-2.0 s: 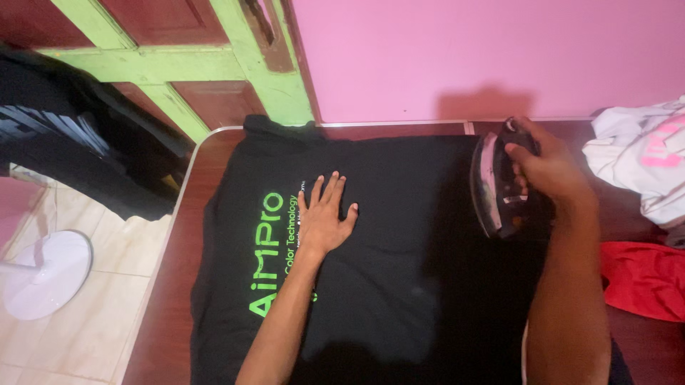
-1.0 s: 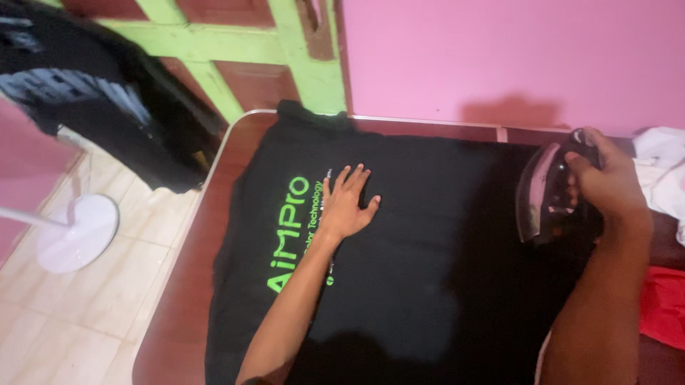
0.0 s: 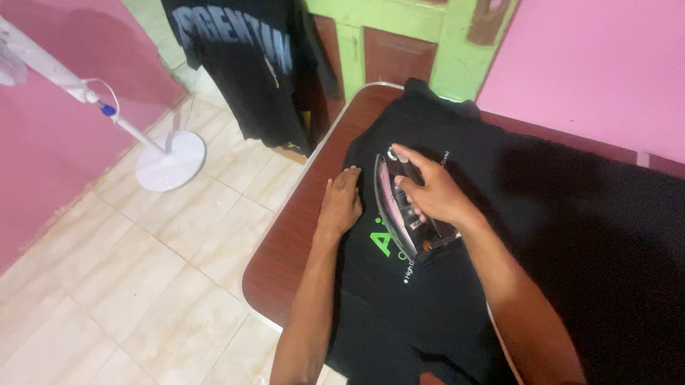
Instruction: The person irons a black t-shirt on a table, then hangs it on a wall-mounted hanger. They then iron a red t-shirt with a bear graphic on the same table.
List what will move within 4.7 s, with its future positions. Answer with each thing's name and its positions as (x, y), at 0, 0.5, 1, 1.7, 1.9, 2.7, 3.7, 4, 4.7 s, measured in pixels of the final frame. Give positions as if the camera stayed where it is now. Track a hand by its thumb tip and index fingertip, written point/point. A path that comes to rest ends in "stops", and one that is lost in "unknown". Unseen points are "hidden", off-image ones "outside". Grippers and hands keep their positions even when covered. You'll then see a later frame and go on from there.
black and pink clothes iron: (412, 209) (409, 209) (430, 214) (451, 221) (450, 218) (469, 219) (561, 252) stops
left hand: (355, 192)/(358, 169) (372, 198)/(372, 177) (374, 200)/(384, 178) (387, 206)/(397, 185) (397, 214)/(402, 192) (420, 224)/(420, 197) (425, 227)/(423, 199) (438, 231)/(432, 186) (495, 232)/(497, 201)
right hand: (398, 182)/(393, 147) (393, 182)/(392, 150) (424, 187)/(416, 156) (443, 183)/(442, 162) (440, 179)/(439, 159) (463, 180)/(464, 153) (565, 212)/(569, 184) (562, 212)/(564, 182) (562, 208)/(569, 177)

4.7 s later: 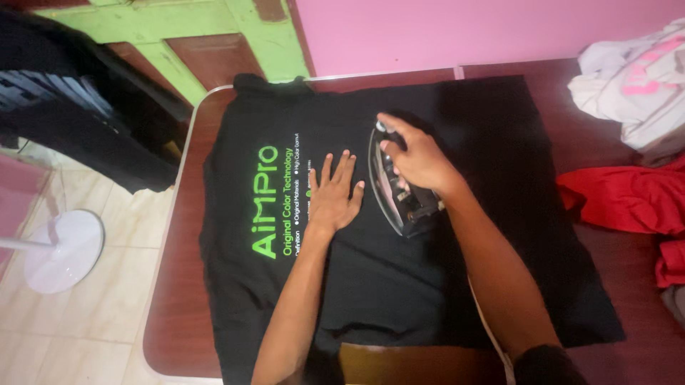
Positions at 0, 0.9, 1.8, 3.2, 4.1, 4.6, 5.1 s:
black and pink clothes iron: (400, 182) (449, 178) (466, 179) (509, 162) (373, 208) (265, 247) (259, 245)
left hand: (360, 185)/(351, 157) (362, 184)/(352, 155) (394, 199)/(386, 166) (396, 199)/(389, 166) (252, 239)/(240, 214) (216, 245)/(207, 226) (228, 245)/(220, 224)
right hand: (384, 145)/(381, 114) (430, 131)/(431, 94) (454, 150)/(449, 116) (515, 126)/(523, 98) (353, 183)/(342, 146) (230, 230)/(212, 199) (223, 217)/(208, 195)

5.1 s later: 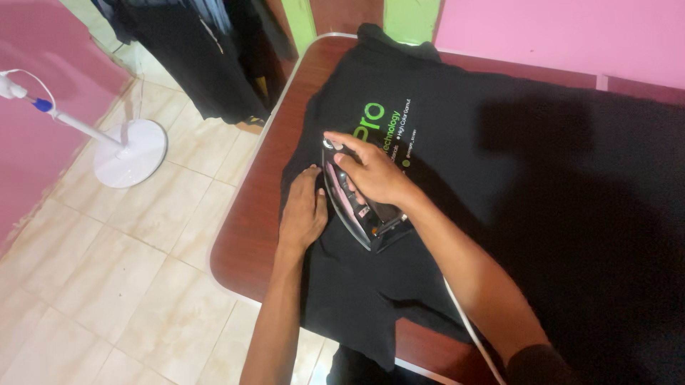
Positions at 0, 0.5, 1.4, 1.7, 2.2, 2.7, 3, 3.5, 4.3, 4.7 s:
black and pink clothes iron: (361, 198) (372, 204) (387, 205) (404, 197) (410, 196) (434, 196) (439, 207) (466, 207) (500, 222) (516, 231)
left hand: (319, 191)/(318, 168) (332, 197)/(323, 172) (337, 200)/(327, 173) (335, 201)/(326, 174) (374, 210)/(364, 174) (376, 210)/(361, 175) (374, 208)/(364, 172) (393, 188)/(391, 161) (407, 194)/(404, 161) (407, 194)/(403, 161)
right hand: (338, 160)/(325, 135) (347, 165)/(338, 138) (365, 161)/(353, 140) (385, 156)/(374, 135) (387, 157)/(383, 133) (414, 159)/(410, 131) (422, 168)/(418, 140) (448, 163)/(449, 135) (489, 176)/(489, 146) (508, 186)/(507, 155)

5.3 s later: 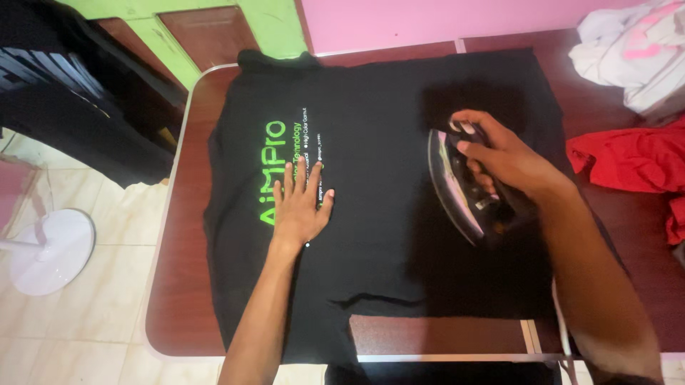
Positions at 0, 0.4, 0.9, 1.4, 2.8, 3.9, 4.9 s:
black and pink clothes iron: (476, 188) (500, 174) (533, 168) (546, 167) (271, 268) (293, 264) (348, 257)
left hand: (331, 193)/(317, 163) (329, 192)/(316, 163) (329, 192)/(318, 164) (330, 192)/(318, 164) (230, 287)/(220, 269) (238, 281)/(232, 267) (289, 270)/(269, 242)
right hand: (461, 148)/(452, 122) (493, 128)/(483, 104) (531, 129)/(525, 98) (552, 123)/(547, 95) (228, 250)/(205, 229) (254, 234)/(237, 211) (322, 223)/(304, 201)

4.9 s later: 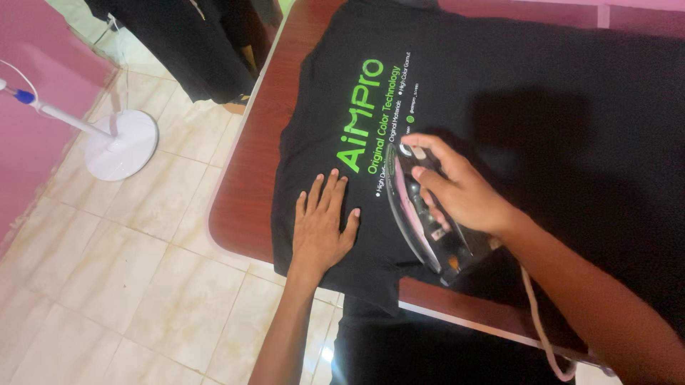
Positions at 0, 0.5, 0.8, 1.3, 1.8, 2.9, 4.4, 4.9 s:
black and pink clothes iron: (431, 216) (427, 220) (464, 225) (472, 227) (517, 240) (578, 257) (679, 315) outside
left hand: (354, 212)/(342, 179) (353, 211)/(339, 177) (358, 210)/(344, 176) (389, 222)/(383, 183) (435, 229)/(426, 185) (497, 253)/(492, 194) (509, 252)/(517, 192) (510, 251)/(519, 193)
right hand: (415, 172)/(401, 144) (407, 177)/(392, 147) (448, 183)/(433, 152) (459, 183)/(445, 151) (507, 198)/(492, 163) (566, 210)/(556, 171) outside/(683, 224) outside

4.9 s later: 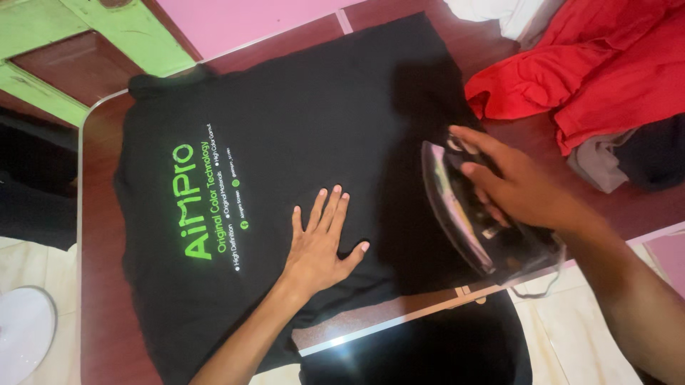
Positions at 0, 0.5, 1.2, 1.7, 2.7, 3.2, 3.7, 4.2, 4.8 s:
black and pink clothes iron: (482, 209) (482, 218) (575, 115) (616, 66) hidden hidden hidden hidden hidden
black t-shirt with green AiMPro print: (319, 184) (319, 184) (319, 184) (319, 184) (319, 184) (319, 184) (266, 215) (301, 212) (354, 187)
left hand: (363, 247)/(341, 196) (361, 245)/(338, 193) (526, 227)/(540, 149) (547, 184)/(581, 121) (287, 280)/(262, 227) (163, 297)/(106, 294) (5, 337)/(1, 339) (234, 283)/(205, 249) (360, 260)/(354, 205)
right hand: (462, 171)/(451, 133) (470, 184)/(455, 141) (571, 156)/(648, 73) (593, 126)/(684, 85) (526, 166)/(536, 162) unknown

